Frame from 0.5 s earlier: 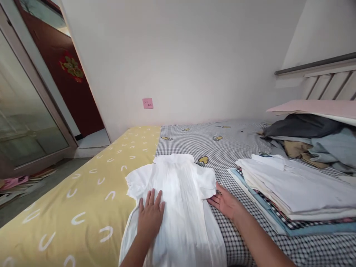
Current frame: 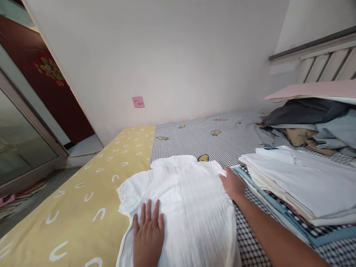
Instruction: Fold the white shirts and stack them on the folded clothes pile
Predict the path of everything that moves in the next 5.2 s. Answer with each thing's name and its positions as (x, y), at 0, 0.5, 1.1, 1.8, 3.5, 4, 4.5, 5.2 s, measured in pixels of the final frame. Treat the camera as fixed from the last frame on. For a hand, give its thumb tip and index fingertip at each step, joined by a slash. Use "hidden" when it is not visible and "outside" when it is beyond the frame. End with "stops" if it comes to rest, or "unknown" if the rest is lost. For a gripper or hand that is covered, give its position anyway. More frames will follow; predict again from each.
white short-sleeved shirt: (182, 215) (181, 213) (181, 213) (181, 213) (192, 255) (189, 232) (190, 219) (190, 208)
left hand: (158, 216)/(157, 201) (158, 216)/(158, 201) (158, 217)/(158, 201) (159, 217)/(155, 202) outside outside outside (127, 202)/(126, 203)
right hand: (222, 172)/(224, 168) (206, 169)/(195, 158) (197, 174)/(197, 166) (227, 219)/(216, 208) unknown

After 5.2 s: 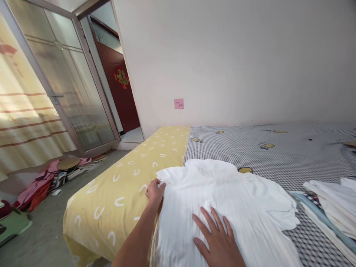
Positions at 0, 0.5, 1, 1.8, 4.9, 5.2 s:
white short-sleeved shirt: (220, 215) (226, 215) (226, 215) (226, 215) (238, 248) (238, 251)
left hand: (163, 185)/(162, 186) (176, 186)/(178, 175) (192, 178)/(188, 170) (175, 207)/(178, 197) unknown

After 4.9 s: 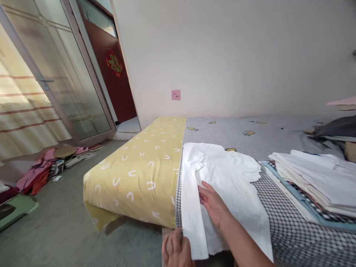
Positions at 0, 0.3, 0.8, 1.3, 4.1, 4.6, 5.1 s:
white short-sleeved shirt: (221, 197) (221, 195) (221, 192) (217, 192) (209, 193) stops
right hand: (198, 184)/(201, 180) (190, 227)/(187, 218) (210, 253)/(205, 250) (259, 232)/(260, 235) (231, 180)/(227, 178) (262, 232)/(255, 229) (241, 232)/(232, 227)

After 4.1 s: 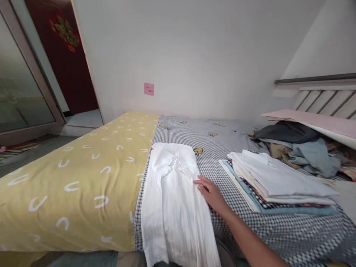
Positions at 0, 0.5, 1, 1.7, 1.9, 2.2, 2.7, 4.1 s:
white short-sleeved shirt: (175, 199) (175, 199) (176, 198) (176, 207) (179, 204) (179, 204) (177, 199) (182, 199)
right hand: (198, 184)/(194, 181) (223, 238)/(216, 233) (205, 243)/(197, 237) (208, 249)/(203, 239) (218, 243)/(206, 234) (223, 253)/(220, 228) (210, 257)/(199, 236) (233, 222)/(228, 227)

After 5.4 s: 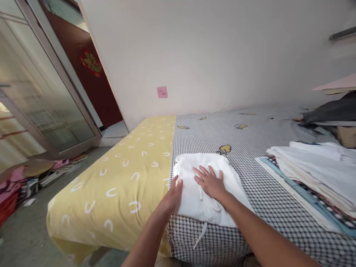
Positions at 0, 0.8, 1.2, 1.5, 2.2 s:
left hand: (182, 180)/(180, 178) (190, 179)/(198, 165) (191, 179)/(187, 169) (192, 177)/(186, 168) (188, 188)/(184, 178)
right hand: (195, 176)/(193, 169) (195, 179)/(192, 170) (200, 176)/(195, 167) (221, 171)/(218, 163) (235, 194)/(228, 183)

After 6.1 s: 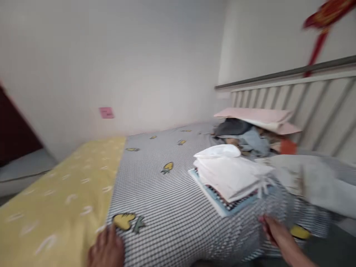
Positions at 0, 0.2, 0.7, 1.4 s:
left hand: (111, 248)/(114, 230) (113, 248)/(112, 233) (104, 242)/(124, 249) (118, 235)/(121, 230)
right hand: (259, 212)/(255, 219) (202, 233)/(199, 246) (174, 208)/(169, 224) (171, 212)/(172, 202)

